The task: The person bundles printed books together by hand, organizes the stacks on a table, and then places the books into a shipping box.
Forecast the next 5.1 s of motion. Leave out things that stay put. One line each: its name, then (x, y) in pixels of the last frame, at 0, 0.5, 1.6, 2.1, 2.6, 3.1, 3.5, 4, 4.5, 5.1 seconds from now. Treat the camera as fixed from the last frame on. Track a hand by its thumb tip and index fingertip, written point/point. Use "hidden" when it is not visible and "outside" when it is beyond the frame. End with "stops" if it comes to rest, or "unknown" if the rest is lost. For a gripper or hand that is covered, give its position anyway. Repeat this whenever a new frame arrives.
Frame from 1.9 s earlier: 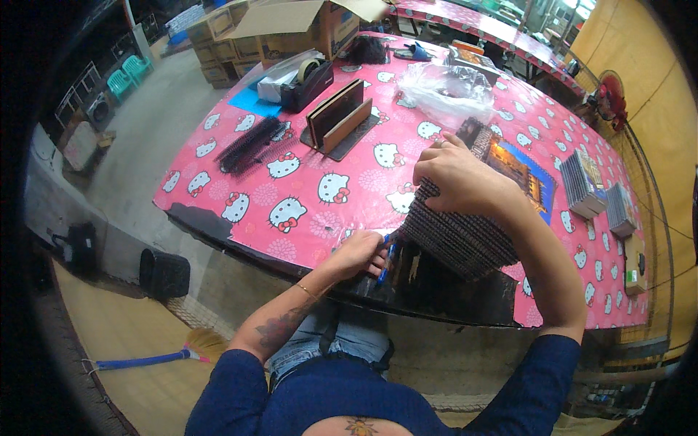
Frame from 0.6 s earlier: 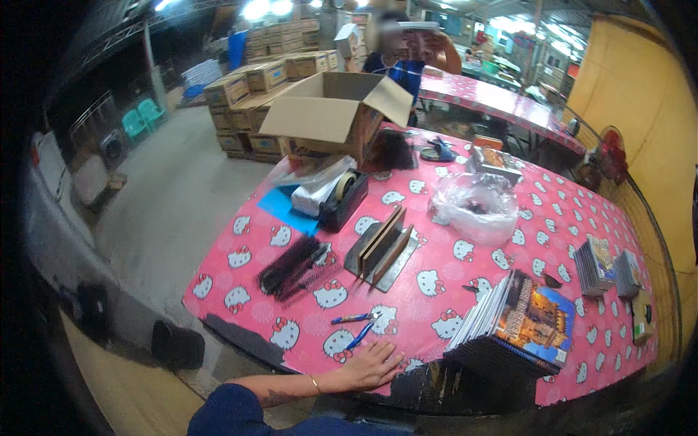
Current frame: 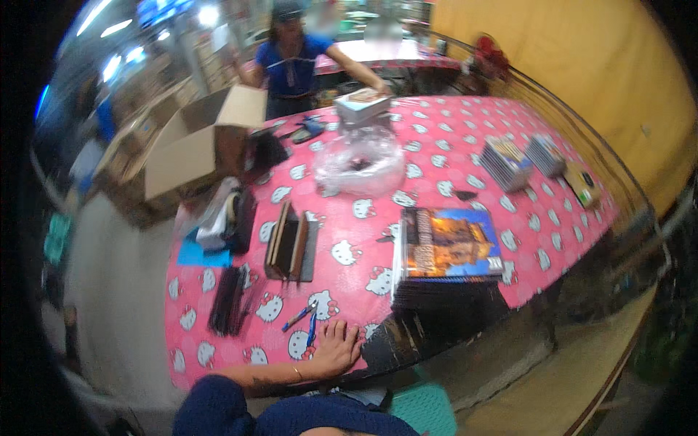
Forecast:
thick stack of orange tower notebooks: (447, 249) (447, 249) (431, 245) (439, 261) (487, 294) (545, 207) (535, 145) (513, 164) (515, 166) (518, 169)
stack of colorful cathedral notebooks: (546, 156) (546, 156) (546, 156) (546, 156) (546, 156) (546, 156) (546, 156) (546, 156) (535, 157) (531, 166)
green plastic stool: (423, 410) (446, 378) (462, 340) stops
left hand: (360, 345)/(355, 327) (355, 345)/(351, 328) (432, 300)/(434, 297) (422, 296)/(422, 276) (500, 325)/(462, 314) (551, 220)/(532, 212) (538, 148)/(533, 149) (512, 166)/(510, 167) (503, 152)/(492, 144) (487, 164)/(485, 169)
right hand: (440, 407)/(431, 406) (438, 405)/(433, 409) (481, 208)/(450, 216) (486, 224)/(459, 246) (514, 288)/(478, 277) (573, 209)/(555, 201) (561, 150)/(547, 152) (555, 167)/(551, 167) (544, 142)/(536, 149) (541, 155)/(534, 160)

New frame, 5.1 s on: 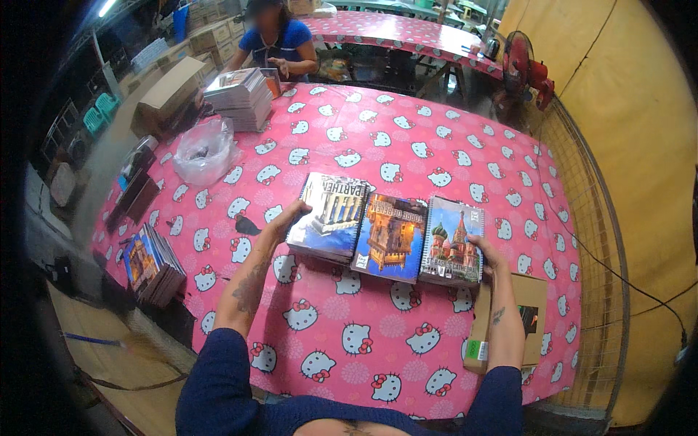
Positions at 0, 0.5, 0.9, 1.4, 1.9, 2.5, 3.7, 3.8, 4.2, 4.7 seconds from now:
thick stack of orange tower notebooks: (390, 238) (378, 259) (378, 259) (378, 259) (378, 259) (378, 259) (378, 259) (378, 259) (378, 259) (385, 264)
thin stack of orange tower notebooks: (144, 259) (144, 259) (146, 267) (147, 265) (134, 274) (123, 285) (398, 220) (392, 232) (385, 227) (390, 233)
left hand: (304, 207)/(310, 213) (259, 251)/(242, 231) (139, 288)/(135, 292) (125, 297)/(126, 293) (133, 298)/(138, 289) (119, 302)/(114, 293) (369, 254)/(355, 223) (370, 256)/(364, 229) (364, 276)/(372, 257) (389, 287)/(385, 283)
right hand: (465, 236)/(459, 237) (428, 251)/(446, 222) (221, 297)/(217, 274) (162, 260)/(170, 247) (137, 297)/(132, 279) (145, 300)/(148, 283) (405, 254)/(426, 238) (404, 253)/(431, 236) (389, 251)/(408, 230) (381, 179)/(383, 188)

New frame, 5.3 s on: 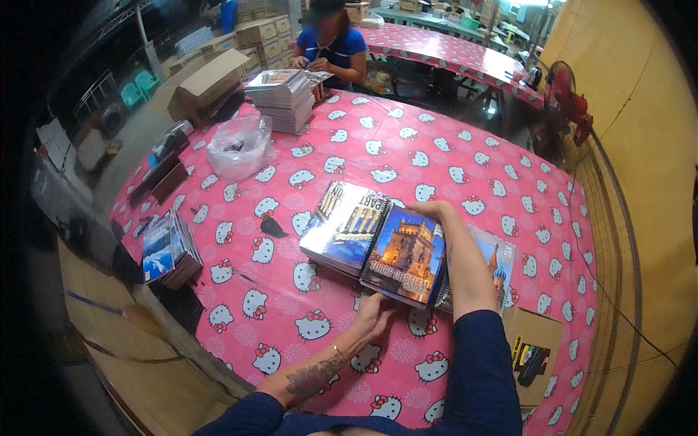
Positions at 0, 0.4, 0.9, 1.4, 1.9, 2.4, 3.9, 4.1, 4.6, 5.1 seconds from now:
thick stack of orange tower notebooks: (399, 281) (422, 280) (412, 281) (412, 273) (411, 280) stops
thin stack of orange tower notebooks: (406, 254) (431, 251) (420, 253) (421, 245) (422, 255) stops
stack of blue waterfall notebooks: (168, 250) (168, 250) (168, 250) (168, 250) (168, 250) (185, 238) (433, 344) (427, 340) (454, 337) (447, 333)
stack of Parthenon notebooks: (345, 227) (345, 227) (346, 227) (356, 227) (358, 234) stops
left hand: (389, 293)/(394, 288) (405, 292)/(411, 288) (324, 206)/(334, 216) (331, 215)/(328, 210) (130, 259)/(135, 256) (168, 246)/(182, 244) (405, 352)/(398, 336) (409, 343)/(411, 339) (437, 342)/(438, 335) (435, 343)/(435, 331)
right hand: (401, 210)/(405, 221) (423, 205)/(427, 216) (516, 256)/(497, 258) (509, 256)/(492, 257) (228, 262)/(236, 243) (187, 235)/(197, 237) (467, 356)/(459, 344) (456, 354)/(445, 342) (482, 352)/(468, 339) (476, 348)/(467, 336)

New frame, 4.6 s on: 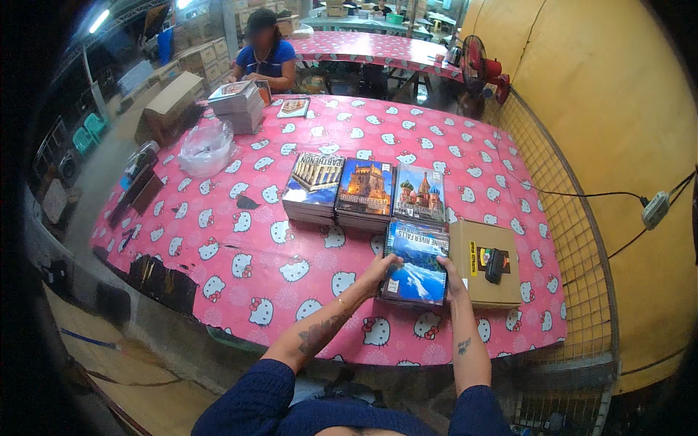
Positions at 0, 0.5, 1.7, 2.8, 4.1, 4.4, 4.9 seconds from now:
small flat cardboard box with labels: (485, 264) (485, 264) (488, 228) hidden hidden hidden hidden
left hand: (399, 259)/(399, 257) (398, 260)/(396, 254) (299, 328)/(295, 315) (159, 336)/(158, 330) (95, 272)/(96, 269) (102, 295)/(103, 296) (105, 248)/(106, 250)
right hand: (440, 257)/(427, 255) (436, 259)/(426, 256) (510, 252)/(527, 262) (221, 325)/(226, 331) (89, 263)/(91, 264) (90, 241)/(91, 237) (95, 222)/(97, 216)

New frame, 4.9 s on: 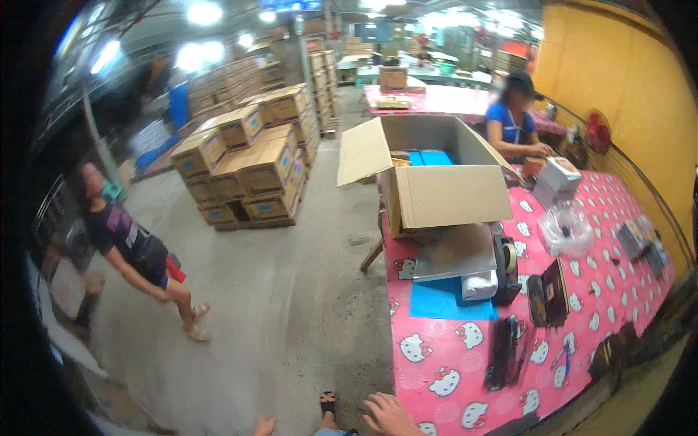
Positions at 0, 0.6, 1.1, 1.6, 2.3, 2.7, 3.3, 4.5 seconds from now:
creased blue paper sheet: (430, 159) (430, 159) (430, 159) (447, 184) (515, 144) (499, 283) hidden hidden
left hand: (277, 418)/(274, 418) (326, 313)/(329, 309) (416, 189)/(421, 171) (419, 197)/(425, 177) (418, 207)/(426, 192) (466, 264)/(483, 243) (416, 425)/(456, 434) (427, 190)/(440, 177)
right hand: (368, 418)/(368, 405) (402, 358)/(403, 348) (451, 151)/(454, 147) (451, 186)/(468, 175) (528, 147)/(550, 151) (481, 295)/(497, 290) (414, 430)/(431, 419) (498, 250)/(507, 242)

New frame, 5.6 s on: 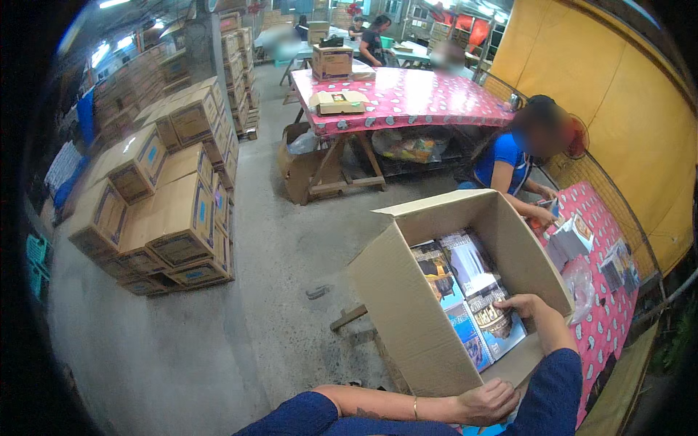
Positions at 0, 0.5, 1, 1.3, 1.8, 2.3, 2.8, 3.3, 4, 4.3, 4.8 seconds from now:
stack of domed building books: (495, 319) (501, 319) (640, 311) (623, 338) (587, 349) (572, 353) (582, 358) stops
left hand: (507, 406)/(515, 389) (508, 404)/(515, 390) (487, 395)/(504, 382) (486, 392)/(502, 381) (474, 388)/(486, 379) (469, 388)/(481, 379) (486, 387)/(496, 380) (506, 407)/(507, 388) (476, 399)/(490, 384) (477, 399)/(487, 387) (477, 399)/(481, 392)
right hand: (493, 306)/(493, 311) (500, 307)/(500, 297) (647, 285)/(642, 273) (628, 325)/(627, 323) (592, 343)/(588, 342) (579, 349)/(574, 349) (603, 328)/(601, 326) (483, 296)/(492, 290) unknown

